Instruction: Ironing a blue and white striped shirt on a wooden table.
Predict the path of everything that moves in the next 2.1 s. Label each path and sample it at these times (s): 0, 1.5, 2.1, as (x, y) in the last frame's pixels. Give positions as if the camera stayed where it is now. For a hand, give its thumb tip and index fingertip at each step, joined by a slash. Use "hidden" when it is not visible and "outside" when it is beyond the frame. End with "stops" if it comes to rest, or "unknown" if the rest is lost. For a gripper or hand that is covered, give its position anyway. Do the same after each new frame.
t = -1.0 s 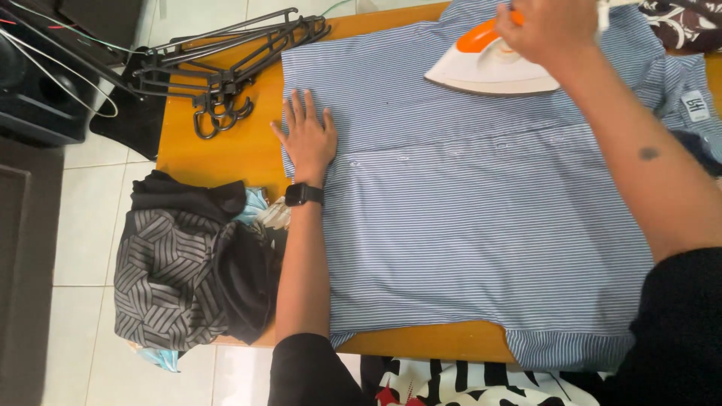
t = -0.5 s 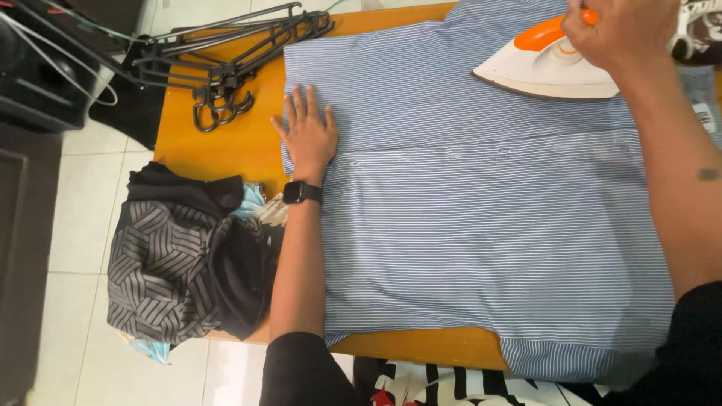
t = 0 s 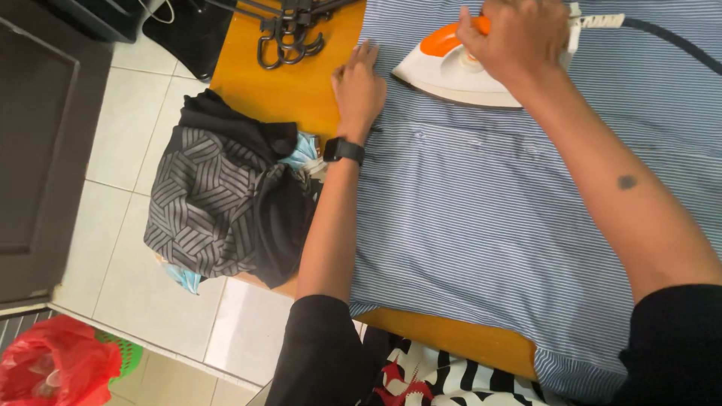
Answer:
white and orange iron: (481, 67) (621, 91) (464, 80)
right hand: (466, 10)/(493, 22) (651, 28)/(676, 50) (449, 27)/(476, 45)

